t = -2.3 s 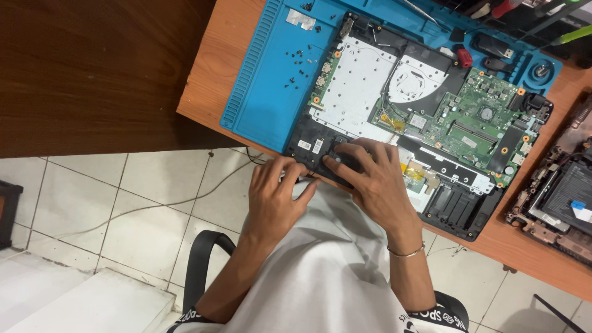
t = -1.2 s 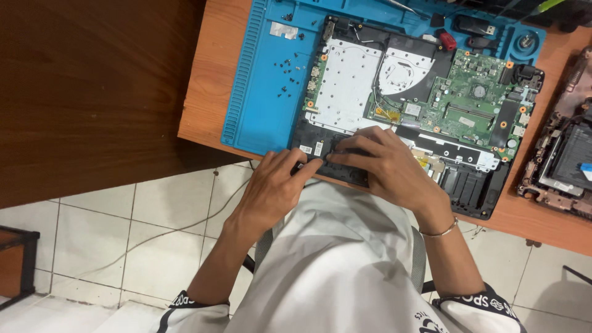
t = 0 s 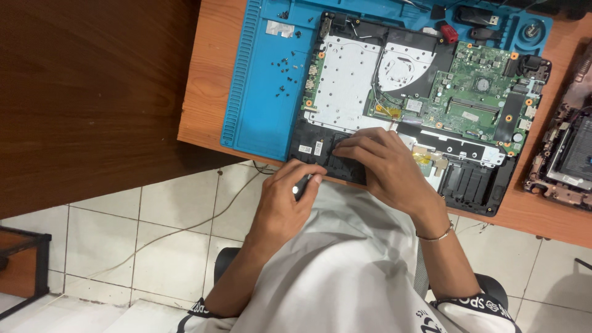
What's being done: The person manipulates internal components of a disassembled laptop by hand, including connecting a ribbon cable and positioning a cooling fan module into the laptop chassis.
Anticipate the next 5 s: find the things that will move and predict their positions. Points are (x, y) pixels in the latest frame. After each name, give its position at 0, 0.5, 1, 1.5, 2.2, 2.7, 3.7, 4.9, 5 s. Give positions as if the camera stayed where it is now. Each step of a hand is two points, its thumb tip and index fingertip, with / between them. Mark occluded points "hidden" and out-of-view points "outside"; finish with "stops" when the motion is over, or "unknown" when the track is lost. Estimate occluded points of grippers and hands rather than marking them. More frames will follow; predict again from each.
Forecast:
small black laptop speaker module: (300, 187) (295, 190) (285, 169) (297, 143) (306, 138) (316, 139) (282, 156) (305, 159) (305, 160)
left hand: (318, 176)/(321, 171) (312, 184)/(313, 173) (293, 176)/(284, 152) (282, 137)/(292, 121) (289, 129)/(308, 109) (293, 129)/(328, 112) (288, 153)/(283, 144) (292, 145)/(304, 141) (293, 148)/(305, 144)
right hand: (370, 169)/(341, 154) (359, 181)/(329, 164) (358, 185)/(325, 165) (357, 187)/(323, 167) (356, 187)/(324, 165) (355, 186)/(320, 164) (355, 186)/(320, 163) (362, 176)/(339, 162) (360, 175)/(338, 163)

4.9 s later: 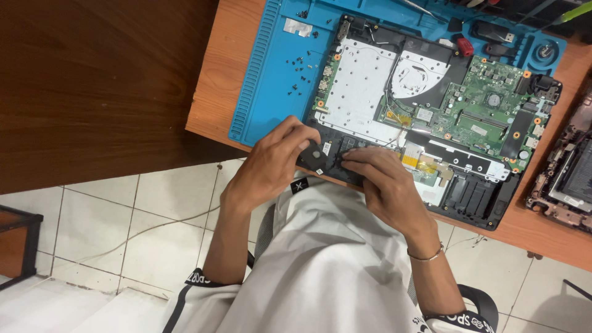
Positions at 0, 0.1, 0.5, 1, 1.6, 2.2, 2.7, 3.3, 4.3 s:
small black laptop speaker module: (313, 157) (313, 159) (310, 140) (309, 140) (310, 144) (309, 145) (317, 142) (303, 140) (317, 147)
left hand: (301, 143)/(314, 140) (301, 146)/(314, 143) (301, 128)/(311, 122) (297, 127)/(310, 123) (298, 127)/(303, 123) (295, 133)/(299, 129) (305, 125)/(310, 121) (291, 126)/(300, 120) (315, 134)/(322, 117)
right hand: (368, 179)/(346, 164) (366, 178)/(345, 164) (358, 186)/(333, 167) (359, 187)/(333, 167) (358, 175)/(342, 159) (355, 182)/(338, 167) (358, 175)/(346, 161) (358, 181)/(337, 160) (354, 185)/(328, 162)

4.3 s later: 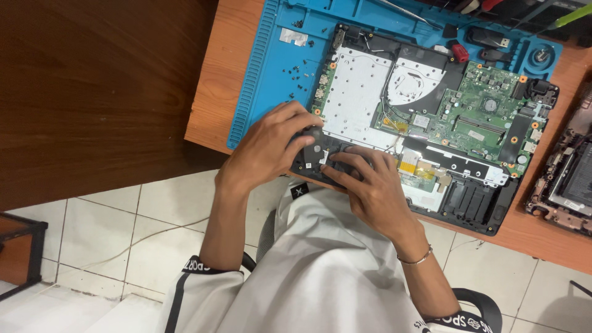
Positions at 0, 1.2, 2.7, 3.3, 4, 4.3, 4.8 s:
small black laptop speaker module: (313, 152) (308, 164) (293, 185) (309, 154) stops
left hand: (310, 139)/(317, 123) (307, 180)/(296, 170) (283, 188)/(288, 166) (316, 137)/(315, 120) (305, 149)/(304, 135) (306, 174)/(304, 138) (309, 171)/(308, 144)
right hand: (351, 189)/(324, 167) (351, 186)/(324, 163) (349, 185)/(328, 170) (349, 183)/(324, 174) (350, 189)/(327, 174) (348, 188)/(326, 175) (348, 187)/(337, 183)

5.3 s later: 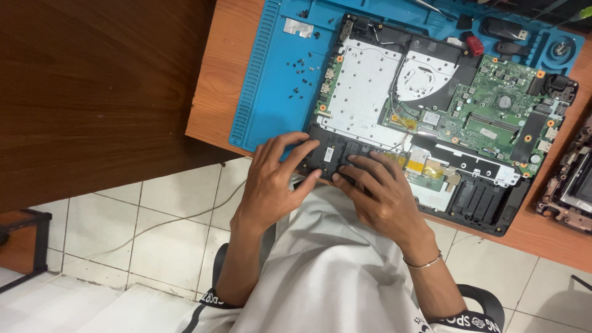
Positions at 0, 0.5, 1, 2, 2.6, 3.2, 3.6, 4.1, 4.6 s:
small black laptop speaker module: (311, 154) (310, 154) (311, 154) (309, 152) (310, 153) (307, 155) (307, 141) stops
left hand: (317, 174)/(315, 142) (320, 174)/(315, 141) (323, 176)/(316, 141) (324, 175)/(315, 138) (322, 177)/(316, 139) (316, 166)/(315, 142) (311, 146)/(306, 121) (374, 155)/(382, 138) (409, 171)/(423, 145)
right hand: (356, 190)/(336, 177) (359, 190)/(336, 181) (355, 189)/(338, 179) (357, 192)/(335, 179) (355, 190)/(334, 175) (353, 192)/(340, 185) (404, 180)/(409, 159) (432, 178)/(450, 157) (424, 176)/(434, 152)

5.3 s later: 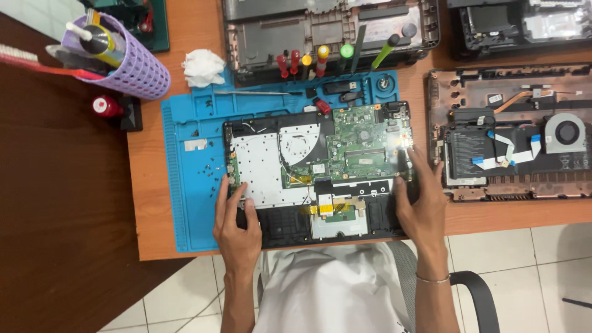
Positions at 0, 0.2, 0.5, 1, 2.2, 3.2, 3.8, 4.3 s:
silver and black cooling fan: (564, 133) (564, 133) (564, 133) (564, 133) (564, 133) (564, 133) (564, 133) (548, 156)
small red USB device: (323, 105) (323, 105) (323, 105) (319, 105) (337, 102) stops
left hand: (248, 200)/(244, 185) (247, 200)/(245, 186) (246, 195)/(237, 176) (264, 154)/(265, 138) (264, 151)/(262, 133) (297, 144)/(297, 154) (465, 178)/(465, 169) (480, 175)/(482, 167)
right hand: (399, 177)/(411, 150) (397, 176)/(410, 148) (394, 167)/(409, 139) (318, 115)/(331, 105) (336, 104)/(336, 85) (449, 146)/(445, 144) (547, 164)/outside (538, 176)/outside

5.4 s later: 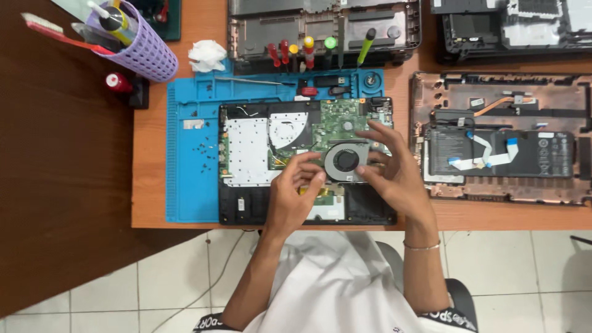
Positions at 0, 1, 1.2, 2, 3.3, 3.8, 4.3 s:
silver and black cooling fan: (346, 161) (265, 127) (262, 125) (262, 130) stops
left hand: (323, 176)/(319, 157) (245, 123)/(245, 118) (244, 120)/(244, 116) (242, 120)/(242, 109) (241, 120)/(240, 114) (242, 140)/(243, 110) (240, 141)/(239, 110)
right hand: (357, 172)/(370, 122) (261, 120)/(254, 95) (271, 124)/(259, 99) (271, 130)/(266, 110) (273, 129)/(266, 111) (272, 147)/(264, 108) (271, 145)/(262, 108)

